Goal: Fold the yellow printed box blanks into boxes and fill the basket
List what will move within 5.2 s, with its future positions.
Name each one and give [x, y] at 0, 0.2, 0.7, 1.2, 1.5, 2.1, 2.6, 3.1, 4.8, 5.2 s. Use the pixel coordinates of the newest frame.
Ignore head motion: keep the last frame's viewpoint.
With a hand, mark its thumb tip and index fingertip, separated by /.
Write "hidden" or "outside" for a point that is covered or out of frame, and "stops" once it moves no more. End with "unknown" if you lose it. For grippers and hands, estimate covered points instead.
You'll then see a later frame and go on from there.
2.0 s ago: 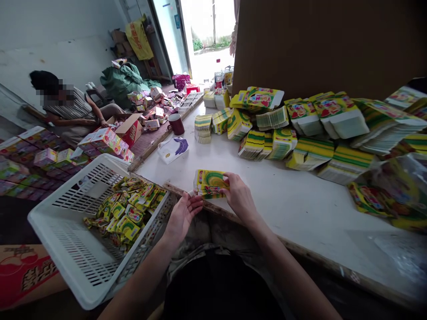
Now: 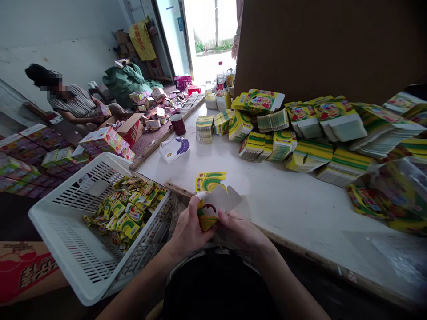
yellow printed box blank: [215, 180] [215, 180] [215, 180] [215, 180] [215, 180] [215, 182] [215, 185] [190, 209] [190, 198] [199, 194]
left hand: [215, 228]/[202, 197] [218, 229]/[209, 199] [218, 227]/[209, 196] [209, 225]/[207, 197] [207, 224]/[207, 199] [169, 189]/[184, 187] [209, 204]/[213, 207] [198, 208]/[197, 197] [185, 202]/[189, 192] [195, 197]/[196, 194]
right hand: [221, 205]/[199, 207] [227, 200]/[201, 196] [208, 215]/[204, 189] [212, 218]/[204, 211] [210, 219]/[206, 196] [223, 192]/[219, 183] [229, 189]/[222, 178] [202, 211]/[210, 205] [197, 212]/[195, 203] [207, 203]/[206, 208]

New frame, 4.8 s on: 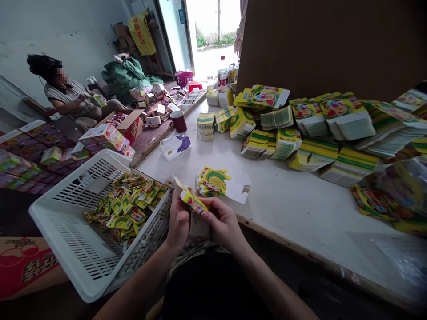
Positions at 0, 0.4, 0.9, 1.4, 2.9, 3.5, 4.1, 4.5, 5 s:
yellow printed box blank: [191, 200] [200, 196] [210, 207] [215, 207] [209, 212] [208, 211] [206, 209] [206, 205] hidden
left hand: [187, 202]/[190, 191] [196, 196]/[198, 193] [170, 197]/[195, 183] [221, 221]/[207, 197] [209, 224]/[206, 201] [208, 225]/[206, 201] [208, 220]/[204, 199] [203, 215]/[200, 196] [140, 185]/[158, 184]
right hand: [199, 213]/[196, 203] [209, 203]/[208, 208] [227, 208]/[217, 205] [220, 202]/[234, 173] [217, 222]/[208, 210] [216, 218]/[208, 211] [212, 211]/[211, 191] [217, 199]/[211, 204] [222, 193]/[222, 180]

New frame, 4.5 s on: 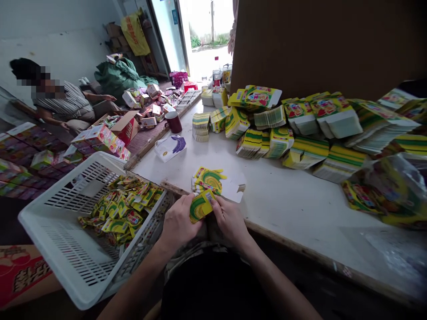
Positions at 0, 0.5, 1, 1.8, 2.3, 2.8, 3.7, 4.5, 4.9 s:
yellow printed box blank: [215, 180] [212, 183] [211, 182] [181, 216] [180, 208] [184, 206] [209, 204] [208, 207] [207, 210]
left hand: [200, 215]/[197, 196] [136, 188]/[154, 185] [200, 202]/[203, 200] [171, 221]/[191, 197] [161, 204]/[184, 191] unknown
right hand: [213, 199]/[207, 204] [218, 193]/[218, 179] [222, 191]/[217, 179] [190, 227]/[200, 207] [191, 232]/[197, 199] [187, 226]/[193, 204] [214, 205]/[222, 180] [216, 211]/[211, 189] [214, 216]/[207, 211]

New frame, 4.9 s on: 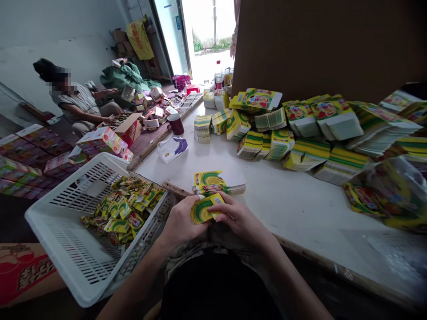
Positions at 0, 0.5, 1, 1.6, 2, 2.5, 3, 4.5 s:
yellow printed box blank: [216, 180] [216, 180] [212, 182] [213, 182] [214, 180] [214, 181] [188, 202] [179, 203]
left hand: [209, 220]/[203, 199] [209, 220]/[207, 200] [151, 189]/[166, 187] [203, 197]/[206, 198] [205, 199]/[208, 198] [211, 205]/[214, 203] [182, 196]/[199, 190] [167, 202]/[190, 196]
right hand: [213, 216]/[207, 211] [218, 198]/[213, 186] [221, 185]/[217, 175] [223, 190]/[218, 182] [225, 192]/[219, 184] [228, 191]/[222, 181] [197, 222]/[204, 200] [186, 225]/[192, 201]

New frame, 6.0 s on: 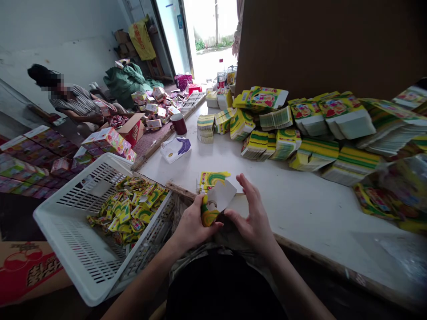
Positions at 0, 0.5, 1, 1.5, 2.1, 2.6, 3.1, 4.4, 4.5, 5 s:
yellow printed box blank: [216, 203] [217, 209] [209, 209] [209, 211] [215, 209] [151, 184] hidden hidden hidden hidden
yellow printed box blank: [213, 180] [213, 180] [213, 180] [213, 180] [213, 180] [218, 182] [194, 199] [211, 198] [209, 202] [210, 231]
left hand: [225, 225]/[212, 198] [219, 229]/[221, 204] [211, 221]/[205, 200] [210, 223]/[206, 202] [215, 221]/[210, 199] [175, 195]/[152, 179] [196, 201]/[207, 197] [204, 202]/[208, 203] [202, 201]/[205, 198] [217, 250]/[221, 210]
right hand: [224, 207]/[232, 179] [214, 218]/[211, 190] [219, 214]/[209, 207] [218, 221]/[211, 215] [225, 202]/[220, 189] [231, 191]/[227, 177] [212, 214]/[209, 189] [217, 203]/[211, 205] [216, 207]/[213, 213] [220, 230]/[213, 226]

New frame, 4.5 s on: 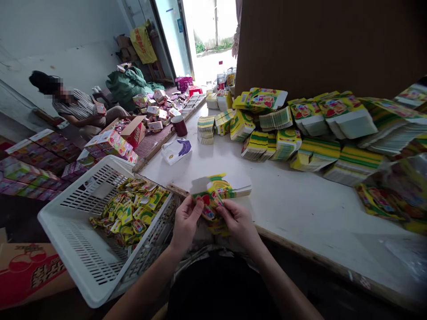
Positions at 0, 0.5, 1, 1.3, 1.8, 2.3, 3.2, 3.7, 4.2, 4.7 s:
yellow printed box blank: [209, 203] [210, 231] [218, 212] [223, 217] [211, 222] [212, 213] [164, 190] hidden hidden hidden
yellow printed box blank: [225, 184] [225, 184] [225, 184] [225, 184] [225, 184] [225, 184] [225, 184] [212, 186] [175, 210] [204, 201]
left hand: [202, 202]/[205, 199] [218, 252]/[221, 211] [228, 239]/[216, 204] [226, 234]/[219, 205] [221, 233]/[225, 209] [213, 224]/[208, 205] [176, 199]/[157, 185] [205, 215]/[202, 210] [163, 196]/[185, 197] [201, 199]/[203, 194]
right hand: [216, 208]/[213, 214] [221, 231]/[213, 227] [224, 219]/[237, 185] [216, 212]/[209, 195] [214, 231]/[205, 201] [222, 221]/[212, 214] [222, 192]/[224, 174] [228, 190]/[224, 178] [188, 239]/[194, 211] [213, 211]/[207, 205]

